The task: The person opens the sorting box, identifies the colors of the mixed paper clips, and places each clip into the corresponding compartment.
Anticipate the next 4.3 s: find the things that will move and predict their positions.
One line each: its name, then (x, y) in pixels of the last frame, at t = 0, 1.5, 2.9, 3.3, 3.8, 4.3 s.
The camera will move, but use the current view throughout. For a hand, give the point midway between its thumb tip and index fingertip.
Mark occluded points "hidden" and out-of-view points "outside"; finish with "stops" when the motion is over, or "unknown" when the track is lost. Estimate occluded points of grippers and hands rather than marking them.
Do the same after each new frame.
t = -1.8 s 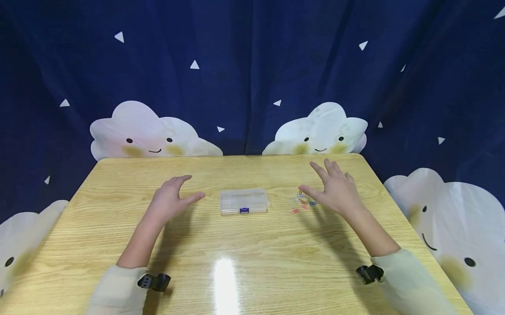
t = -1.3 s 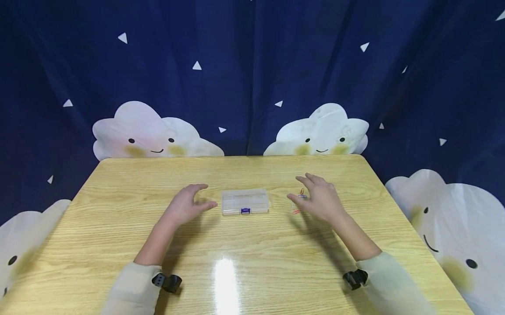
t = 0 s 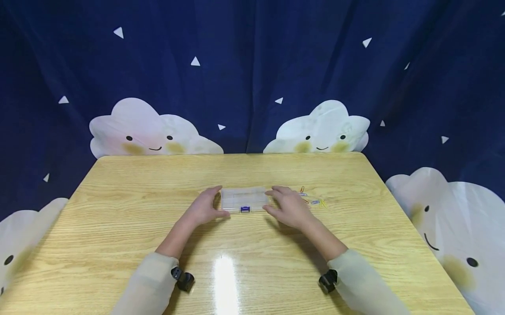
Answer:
right hand: (266, 200) (251, 208) stops

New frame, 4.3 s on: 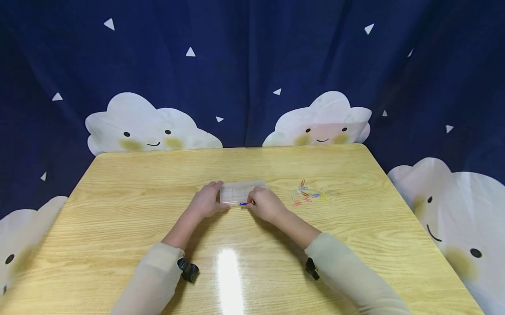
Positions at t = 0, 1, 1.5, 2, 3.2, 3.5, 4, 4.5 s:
right hand: (251, 205) (262, 200) (267, 195) (266, 192) (267, 178) (267, 175) stops

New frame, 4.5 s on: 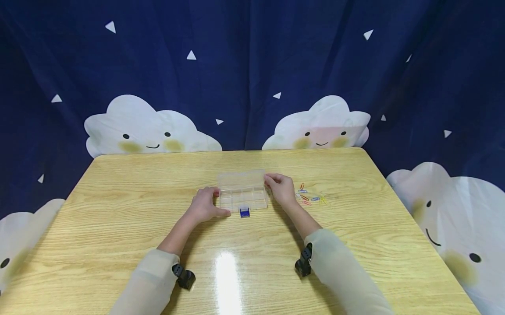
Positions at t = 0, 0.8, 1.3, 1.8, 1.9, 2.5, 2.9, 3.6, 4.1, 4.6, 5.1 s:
right hand: (267, 177) (266, 181) (266, 181) (272, 178) (274, 178) (290, 177) (303, 179) (326, 190) (327, 200) (327, 201) (329, 195)

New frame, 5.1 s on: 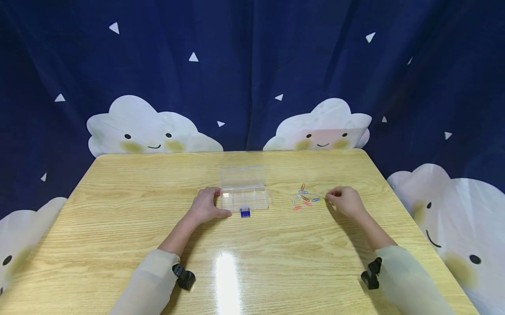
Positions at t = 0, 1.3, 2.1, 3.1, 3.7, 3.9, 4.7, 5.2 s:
clear plastic sorting box with blue latch: hidden (244, 196) (245, 196) (244, 196) (243, 196) (241, 195) (241, 186) (242, 185)
yellow paper clip: (324, 198) (302, 192) (286, 192) (264, 195) (248, 198) (242, 198) (229, 201) (227, 204)
right hand: (329, 196) (307, 191) (289, 191) (268, 195) (251, 198) (246, 198) (233, 200) (229, 204)

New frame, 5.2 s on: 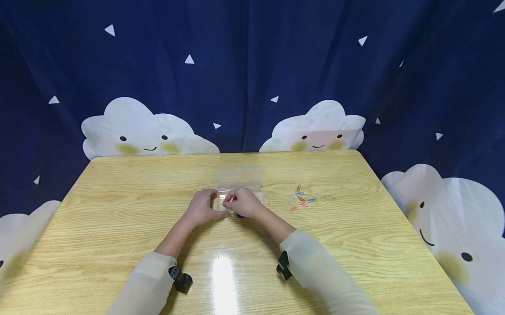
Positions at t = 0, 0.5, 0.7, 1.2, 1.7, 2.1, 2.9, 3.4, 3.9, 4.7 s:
clear plastic sorting box with blue latch: (238, 186) (238, 186) (239, 187) (233, 194) (239, 197) stops
right hand: (226, 205) (226, 206) (227, 204) (237, 198) (249, 196) (259, 193) (283, 195) (301, 197) (312, 198) (322, 203)

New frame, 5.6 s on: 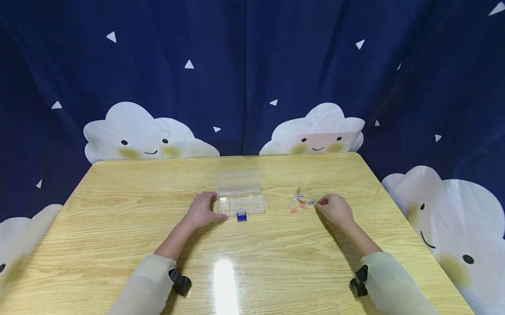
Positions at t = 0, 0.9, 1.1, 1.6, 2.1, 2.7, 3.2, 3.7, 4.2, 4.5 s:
yellow paper clip: (316, 205) (316, 203) (316, 203) (315, 201) (310, 200) (302, 197) (295, 196) (290, 196) (282, 196) (278, 196)
right hand: (318, 206) (319, 204) (320, 203) (318, 199) (314, 198) (305, 196) (298, 195) (293, 196) (285, 196) (281, 195)

